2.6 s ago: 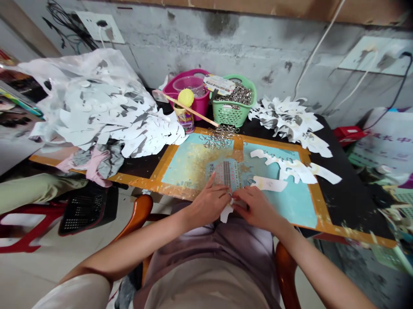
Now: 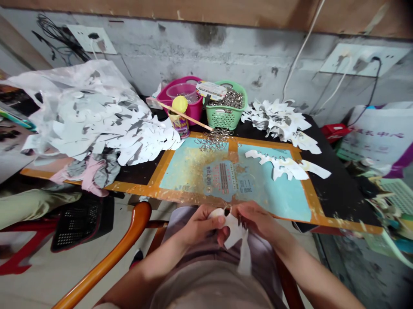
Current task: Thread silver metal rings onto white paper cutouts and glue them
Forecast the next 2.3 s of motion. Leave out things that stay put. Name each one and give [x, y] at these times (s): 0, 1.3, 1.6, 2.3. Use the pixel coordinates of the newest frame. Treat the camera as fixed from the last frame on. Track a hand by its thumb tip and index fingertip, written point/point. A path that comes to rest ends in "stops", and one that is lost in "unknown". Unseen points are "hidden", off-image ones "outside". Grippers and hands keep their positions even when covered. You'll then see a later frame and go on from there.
white paper cutout with metal rings: [235, 229] [225, 221] [226, 216] [276, 149]
left hand: [225, 222]/[226, 238] [214, 204]/[210, 210] unknown
right hand: [234, 212]/[233, 229] [224, 199]/[218, 201] [235, 206]/[222, 196] [282, 157]/[284, 159]

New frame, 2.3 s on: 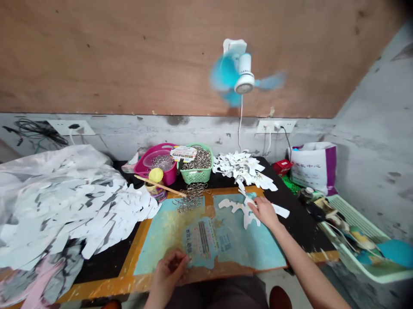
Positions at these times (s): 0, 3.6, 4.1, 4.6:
left hand: [189, 256]/[185, 267] [112, 304]/[109, 307] [127, 308]/[129, 297] [96, 301]/[88, 305]

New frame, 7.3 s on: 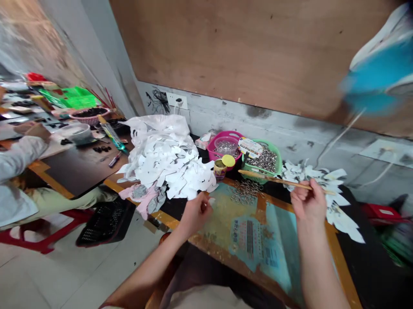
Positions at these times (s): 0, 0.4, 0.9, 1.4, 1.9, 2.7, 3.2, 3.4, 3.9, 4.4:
white notched paper cutout: [203, 197] [245, 254] [240, 236] [240, 236] [240, 235] [241, 236] [240, 236] [240, 238] [237, 236] [237, 236]
long wooden glue brush: [285, 182] [329, 223] [299, 238] [287, 236] [283, 238] [261, 272] [303, 263] [295, 250] [291, 235] [289, 238]
left hand: [210, 206]/[206, 208] [253, 226]/[240, 232] [239, 216]/[242, 209] [240, 244]/[239, 226] [240, 244]/[240, 226] [240, 248]/[241, 222] [240, 257]/[240, 222] [239, 262]/[239, 220] [236, 262]/[239, 220] [233, 247]/[236, 226]
right hand: [312, 179]/[304, 184] [374, 241]/[360, 234] [308, 237]/[305, 238] [288, 228]/[282, 232] [278, 236]/[274, 231] [260, 279]/[252, 267] [288, 249]/[279, 247] [285, 238]/[277, 242] [285, 224]/[278, 229] [282, 226]/[276, 237]

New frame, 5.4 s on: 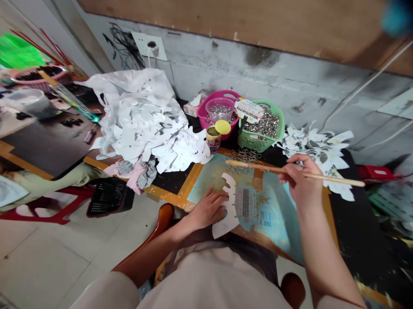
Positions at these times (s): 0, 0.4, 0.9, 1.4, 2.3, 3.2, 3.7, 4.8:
white notched paper cutout: [230, 206] [223, 202] stops
long wooden glue brush: [294, 173] [244, 122] [250, 114] [270, 152] [269, 206] [270, 219] [276, 216] [282, 244]
left hand: [223, 207]/[230, 202] [223, 199]/[221, 202] [204, 185]/[204, 188] [191, 196]/[191, 194] [209, 212]/[210, 197] [219, 234]/[218, 195] stops
right hand: [284, 166]/[287, 162] [232, 118]/[234, 126] [241, 108]/[242, 124] [282, 139]/[283, 149] [262, 205]/[260, 205] [264, 216]/[259, 217] [270, 213]/[265, 212] [281, 238]/[276, 238]

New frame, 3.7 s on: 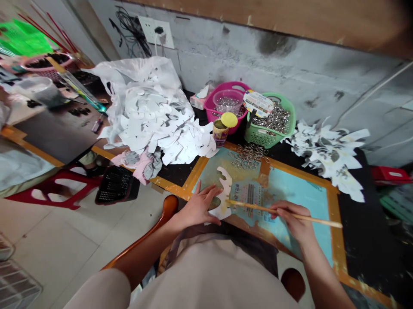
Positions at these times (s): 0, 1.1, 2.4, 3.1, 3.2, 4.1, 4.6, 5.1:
long wooden glue brush: [283, 213] [286, 241] [279, 223] [274, 199] [274, 196] [274, 204] [280, 183] [257, 116]
left hand: [223, 227]/[223, 191] [221, 226]/[223, 191] [222, 226]/[223, 191] [222, 226]/[223, 191] [222, 225]/[223, 191] [219, 187]/[226, 180] [220, 192]/[226, 184] [220, 192]/[225, 184]
right hand: [276, 210]/[271, 209] [285, 235]/[280, 235] [274, 216]/[269, 219] [269, 195]/[266, 196] [270, 191]/[267, 191] [270, 202]/[265, 201] [277, 176]/[273, 176] [240, 111]/[243, 121]

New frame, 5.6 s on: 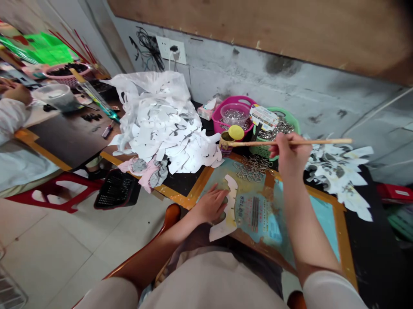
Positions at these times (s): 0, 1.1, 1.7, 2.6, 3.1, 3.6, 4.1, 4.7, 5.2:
long wooden glue brush: [285, 142] [283, 202] [284, 205] [283, 205] [283, 201] [282, 196] [276, 204] [278, 208] [277, 207]
left hand: [226, 204]/[231, 196] [225, 204]/[230, 195] [224, 204]/[231, 196] [223, 204]/[231, 195] [222, 205]/[232, 195] [222, 205]/[231, 195] [225, 192]/[233, 180] stops
right hand: [278, 135]/[277, 145] [276, 197]/[273, 203] [274, 199]/[272, 206] [273, 197]/[270, 203] [277, 193]/[272, 199] [276, 189]/[272, 192] [271, 202]/[269, 198] [274, 207]/[270, 204] [270, 200]/[266, 200]

